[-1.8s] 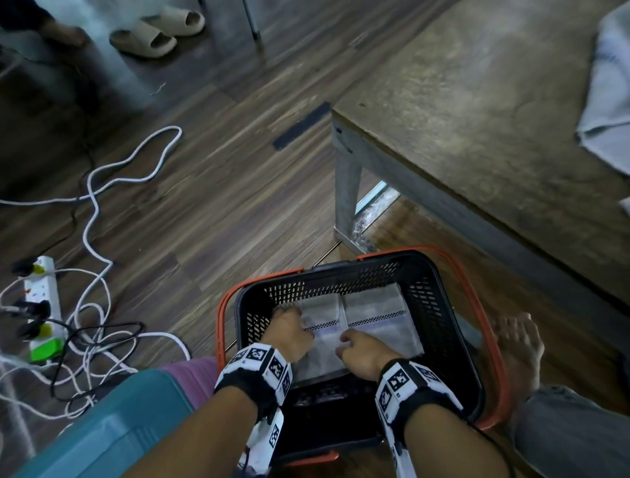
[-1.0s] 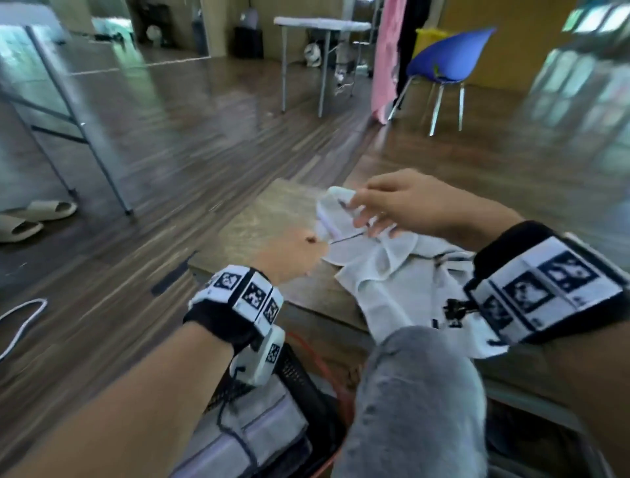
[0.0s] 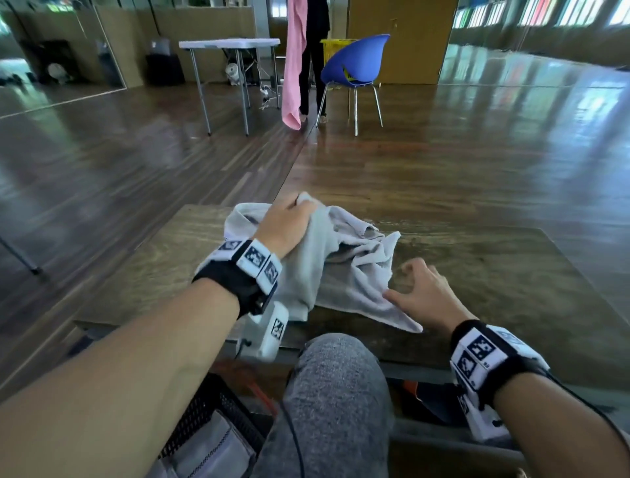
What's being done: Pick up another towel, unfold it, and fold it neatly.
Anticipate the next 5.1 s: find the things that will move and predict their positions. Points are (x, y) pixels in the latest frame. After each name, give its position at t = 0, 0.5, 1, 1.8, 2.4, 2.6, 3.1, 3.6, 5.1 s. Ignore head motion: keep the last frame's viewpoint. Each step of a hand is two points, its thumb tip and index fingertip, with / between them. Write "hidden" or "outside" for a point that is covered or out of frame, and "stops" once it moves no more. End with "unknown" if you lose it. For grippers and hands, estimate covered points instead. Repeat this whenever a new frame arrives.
grey towel with checkered stripe: (335, 258) (430, 208) (482, 219) (488, 303) (508, 298) (513, 304) (512, 298) (504, 313) (498, 332)
left hand: (314, 204)/(314, 219) (417, 170)/(431, 138) (423, 237)/(418, 258) (533, 246)/(556, 271) (513, 269)/(506, 276) (542, 297)/(534, 301) (473, 247)/(477, 254) (557, 291)/(541, 282) (504, 310)/(499, 307)
right hand: (384, 293)/(400, 277) (478, 153)/(468, 142) (585, 160)/(563, 176) (517, 262)/(526, 250) (535, 300)/(557, 254) (562, 302)/(546, 287) outside (547, 279)/(548, 288) (522, 307)/(526, 320)

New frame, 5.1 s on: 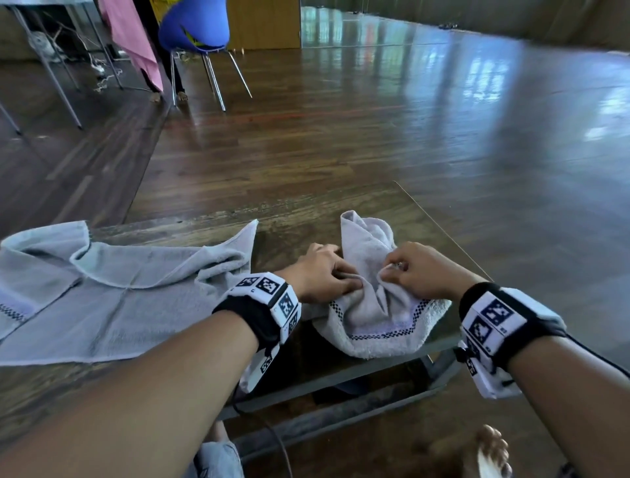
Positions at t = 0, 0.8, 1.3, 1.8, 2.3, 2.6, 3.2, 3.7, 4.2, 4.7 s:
grey towel with checkered stripe: (374, 296) (323, 167) (324, 188) (339, 212) (358, 267) (353, 276) (346, 271) (350, 271) (362, 317) (354, 285)
left hand: (361, 284)/(360, 279) (256, 155)/(265, 160) (266, 188)/(266, 205) (271, 222)/(256, 238) (277, 268)/(245, 289) (269, 251)/(252, 267) (279, 268)/(267, 281) (277, 259)/(269, 277) (270, 314)/(266, 322) (276, 244)/(267, 259)
right hand: (379, 274)/(384, 286) (393, 142)/(389, 144) (388, 173)/(383, 176) (425, 200)/(420, 200) (465, 266)/(456, 276) (450, 260)/(451, 270) (404, 274)/(406, 281) (419, 265)/(420, 271) (448, 304)/(455, 311) (426, 248)/(426, 250)

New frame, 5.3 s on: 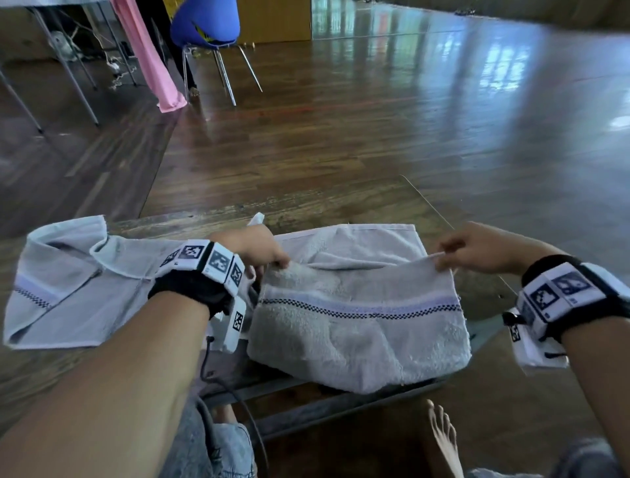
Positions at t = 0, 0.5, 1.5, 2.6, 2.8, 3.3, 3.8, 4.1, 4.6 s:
grey towel with checkered stripe: (359, 306) (359, 285) (374, 293) (370, 281) (373, 279) (374, 284) (375, 284) (379, 283) (380, 277)
left hand: (283, 265)/(271, 272) (280, 232)/(280, 241) (386, 235)/(379, 222) (370, 205)/(369, 206) (377, 204)/(372, 207) (370, 207)/(375, 206) (378, 208)/(367, 213) (376, 220)/(369, 227) (341, 229)/(326, 242)
right hand: (437, 265)/(443, 270) (414, 218)/(412, 219) (384, 230)/(384, 217) (387, 212)/(386, 204) (384, 210)/(383, 203) (383, 213)/(379, 211) (370, 211)/(371, 215) (387, 204)/(387, 208) (425, 187)/(426, 194)

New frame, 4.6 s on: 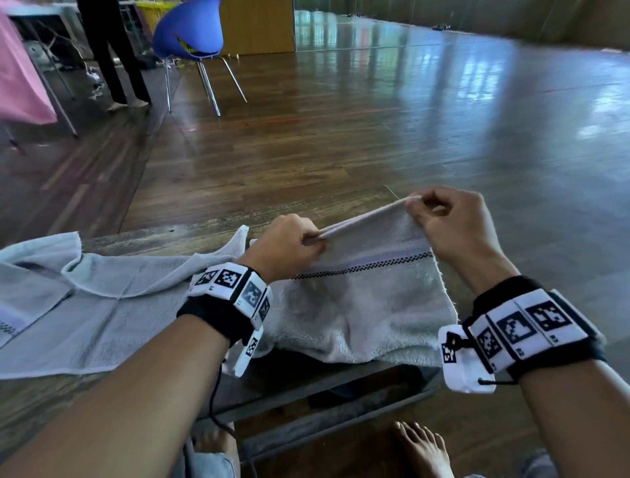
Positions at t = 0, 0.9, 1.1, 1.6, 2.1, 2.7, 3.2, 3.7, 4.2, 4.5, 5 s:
grey towel with checkered stripe: (364, 291) (353, 297) (354, 295) (352, 297) (352, 305) (354, 300) (355, 209) (357, 248) (355, 299) stops
left hand: (325, 243)/(310, 257) (267, 236)/(270, 232) (266, 232)/(272, 230) (266, 231)/(266, 232) (266, 251)/(269, 252) (262, 240)/(270, 244) (245, 122)/(253, 121) (262, 256)/(269, 258) (282, 257)/(270, 266) (294, 236)/(278, 245) (305, 231)/(299, 230)
right hand: (405, 200)/(407, 208) (435, 222)/(435, 220) (435, 220)/(434, 213) (433, 228)/(438, 226) (427, 249)/(424, 248) (434, 238)/(421, 240) (477, 124)/(467, 120) (474, 261)/(470, 269) (394, 291)/(401, 293) (323, 277)/(315, 252) (317, 286)/(301, 261)

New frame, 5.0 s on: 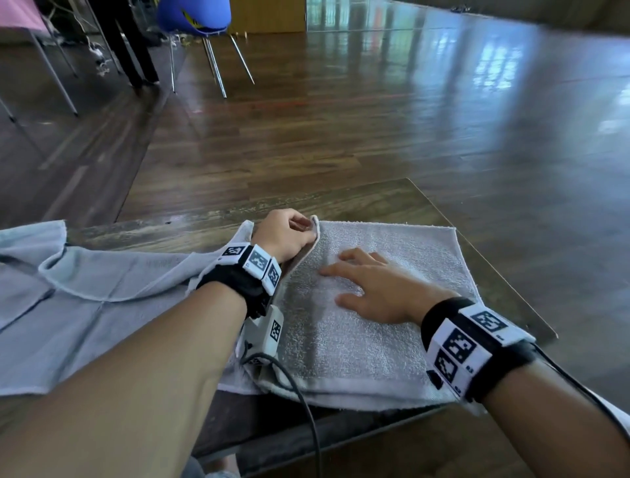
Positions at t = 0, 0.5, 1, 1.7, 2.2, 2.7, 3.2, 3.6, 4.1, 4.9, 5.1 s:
grey towel with checkered stripe: (372, 310) (374, 313) (373, 312) (369, 309) (372, 316) (381, 318) (385, 310) (383, 309) (385, 311) stops
left hand: (319, 230)/(311, 228) (315, 246)/(307, 233) (298, 232)/(295, 241) (298, 238)/(293, 233) (340, 378)/(329, 351) (345, 422)/(334, 377) (346, 356)/(337, 354) (322, 352)/(329, 346) (321, 363)/(325, 342) (296, 397)/(290, 392) (290, 390)/(286, 387)
right hand: (332, 296)/(315, 265) (334, 297)/(317, 265) (334, 299)/(318, 267) (342, 300)/(324, 268) (421, 366)/(415, 335) (464, 398)/(445, 345) (456, 387)/(445, 348) (482, 360)/(496, 348) (491, 375)/(494, 377) (494, 379)/(492, 375) (495, 382)/(498, 379)

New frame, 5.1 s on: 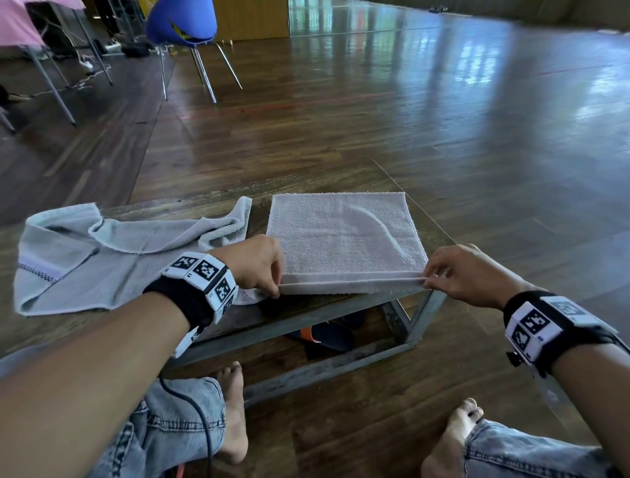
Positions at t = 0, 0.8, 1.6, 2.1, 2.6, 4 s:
grey towel with checkered stripe: (345, 242) (343, 235) (342, 262) (341, 254) (337, 207) (338, 232)
left hand: (279, 296)/(276, 292) (264, 258)/(271, 247) (264, 244)/(258, 249) (275, 226)/(270, 230) (270, 176)/(268, 174) (258, 243)/(243, 230)
right hand: (422, 285)/(423, 283) (427, 264)/(424, 256) (419, 243)/(422, 251) (407, 229)/(404, 236) (415, 184)/(410, 182) (415, 246)/(420, 249)

